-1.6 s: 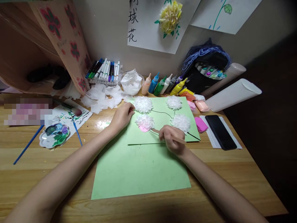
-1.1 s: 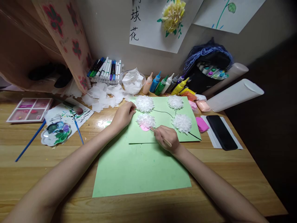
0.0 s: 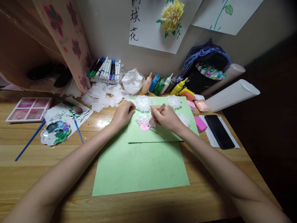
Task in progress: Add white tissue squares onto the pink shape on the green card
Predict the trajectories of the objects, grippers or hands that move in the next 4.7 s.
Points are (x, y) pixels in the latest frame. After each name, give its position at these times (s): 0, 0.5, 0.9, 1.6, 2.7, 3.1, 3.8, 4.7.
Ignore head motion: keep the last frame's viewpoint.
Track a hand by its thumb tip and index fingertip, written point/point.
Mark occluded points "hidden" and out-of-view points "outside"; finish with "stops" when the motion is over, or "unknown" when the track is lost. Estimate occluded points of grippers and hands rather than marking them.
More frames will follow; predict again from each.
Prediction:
wooden sculpting tool: (158, 113) (165, 138) (169, 139) (170, 137) (158, 132) (156, 139) (154, 120) (161, 116)
white tissue square: hidden hidden (121, 100) (141, 116) (143, 126) (142, 128) hidden hidden
left hand: (134, 111)/(135, 110) (133, 109)/(134, 109) (124, 101)/(122, 101) (137, 115)/(134, 117) (137, 127)/(137, 129) (137, 127)/(137, 127) (135, 121)/(135, 122) (135, 121)/(135, 123)
right hand: (150, 108)/(156, 122) (165, 126)/(165, 139) (172, 128)/(169, 142) (173, 127)/(170, 140) (157, 127)/(153, 136) (152, 135)/(150, 142) (149, 112)/(149, 125) (155, 108)/(155, 121)

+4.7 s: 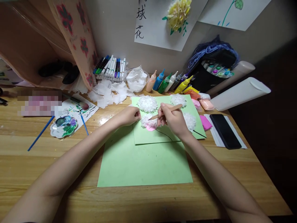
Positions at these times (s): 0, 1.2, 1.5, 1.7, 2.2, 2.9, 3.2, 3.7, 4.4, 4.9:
wooden sculpting tool: (165, 113) (156, 112) (161, 117) (168, 135) (172, 137) (176, 136) (166, 137) (161, 135) (159, 114) (159, 136)
white tissue square: hidden hidden hidden hidden (116, 97) (150, 125) (148, 124) hidden hidden hidden
left hand: (139, 118)/(138, 119) (139, 118)/(138, 119) (138, 118)/(139, 120) (134, 112)/(133, 114) (114, 98)/(114, 100) (145, 127)/(144, 127) (145, 124)/(142, 124) (139, 110)/(137, 112) (139, 113)/(137, 114) (139, 113)/(138, 114)
right hand: (159, 104)/(159, 117) (150, 105)/(151, 118) (157, 108)/(156, 122) (166, 125)/(161, 139) (172, 128)/(165, 140) (178, 129)/(168, 138) (163, 132)/(158, 140) (158, 129)/(155, 137) (153, 105)/(155, 119) (152, 132)/(154, 140)

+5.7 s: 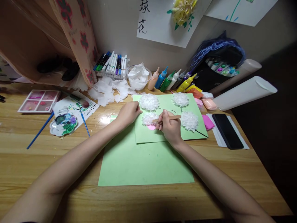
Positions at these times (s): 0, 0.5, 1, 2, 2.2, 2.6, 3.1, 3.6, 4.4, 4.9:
wooden sculpting tool: (166, 119) (152, 108) (174, 111) (175, 132) (175, 133) (185, 135) (170, 139) (164, 131) (168, 123) (165, 129)
white tissue square: hidden hidden hidden (131, 110) (133, 109) (155, 131) (153, 125) hidden hidden hidden
left hand: (140, 112)/(138, 112) (141, 111)/(138, 112) (140, 112)/(138, 113) (130, 106)/(127, 107) (131, 105)/(128, 106) (155, 127)/(150, 127) (150, 123)/(148, 124) (140, 114)/(140, 115) stops
right hand: (163, 110)/(160, 122) (143, 104)/(150, 114) (168, 103)/(168, 117) (177, 122)/(171, 134) (177, 123)/(171, 135) (188, 127)/(177, 137) (167, 135)/(162, 143) (162, 127)/(160, 135) (165, 115)/(164, 128) (161, 124)/(160, 134)

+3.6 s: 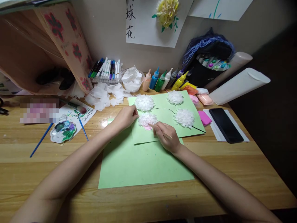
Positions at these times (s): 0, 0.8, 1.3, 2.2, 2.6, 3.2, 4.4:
wooden sculpting tool: (159, 131) (161, 122) (159, 129) (149, 112) (170, 121) (175, 134) (166, 138)
white tissue square: hidden hidden hidden hidden hidden (116, 100) (151, 125)
left hand: (136, 116)/(136, 116) (136, 116)/(137, 117) (136, 117)/(137, 118) (136, 116)/(136, 117) (135, 116)/(136, 117) (115, 100)/(113, 103) (147, 124)/(145, 125)
right hand: (156, 126)/(156, 135) (157, 115)/(158, 128) (155, 124)/(155, 134) (141, 107)/(148, 118) (165, 113)/(163, 127) (174, 125)/(168, 137) (163, 133)/(160, 141)

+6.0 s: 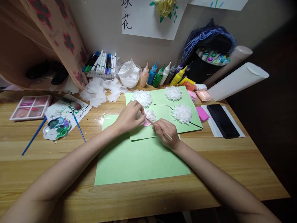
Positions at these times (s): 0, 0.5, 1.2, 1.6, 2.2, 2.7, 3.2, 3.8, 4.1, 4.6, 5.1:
wooden sculpting tool: (160, 129) (154, 107) (174, 123) (172, 128) (173, 128) (172, 128) (178, 130) (165, 131) (164, 128) (159, 110) (162, 108)
white tissue square: hidden hidden hidden hidden hidden (108, 96) (149, 128) (149, 123) hidden hidden hidden
left hand: (144, 115)/(143, 115) (135, 109)/(139, 110) (124, 100)/(127, 100) (110, 97)/(108, 98) (106, 96)/(105, 96) (107, 99)/(109, 99) (144, 126)/(146, 128) (147, 120)/(146, 124) (136, 107)/(136, 111) stops
right hand: (155, 125)/(154, 132) (145, 102)/(151, 115) (173, 114)/(166, 126) (172, 120)/(165, 131) (173, 121)/(165, 132) (172, 121)/(165, 132) (180, 125)/(170, 134) (161, 127)/(159, 135) (162, 122)/(158, 131) (153, 103)/(154, 116) (155, 100)/(160, 114)

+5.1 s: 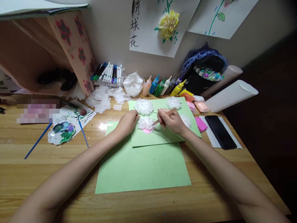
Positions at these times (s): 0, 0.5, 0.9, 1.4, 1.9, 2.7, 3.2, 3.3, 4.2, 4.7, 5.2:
wooden sculpting tool: (164, 117) (178, 130) (179, 132) (179, 137) (177, 136) (171, 141) (173, 142) (171, 140) (163, 119) (176, 119) (178, 134)
white tissue square: (117, 107) (117, 107) (119, 104) (117, 104) (116, 103) (155, 130) (156, 130) (157, 130) hidden hidden hidden
left hand: (138, 116)/(138, 119) (115, 105)/(112, 105) (121, 106)/(118, 107) (125, 109)/(124, 111) (118, 103)/(115, 104) (154, 130)/(155, 128) (154, 129)/(157, 127) (153, 129)/(157, 127) (138, 116)/(139, 114) (137, 116)/(139, 115) (117, 97)/(114, 97)
right hand: (158, 110)/(162, 123) (179, 122)/(172, 132) (180, 125)/(172, 134) (179, 131)/(172, 140) (178, 129)/(170, 138) (169, 137)/(167, 145) (170, 138)/(167, 145) (167, 135)/(165, 142) (156, 114)/(160, 126) (170, 113)/(171, 127) (178, 126)/(172, 136)

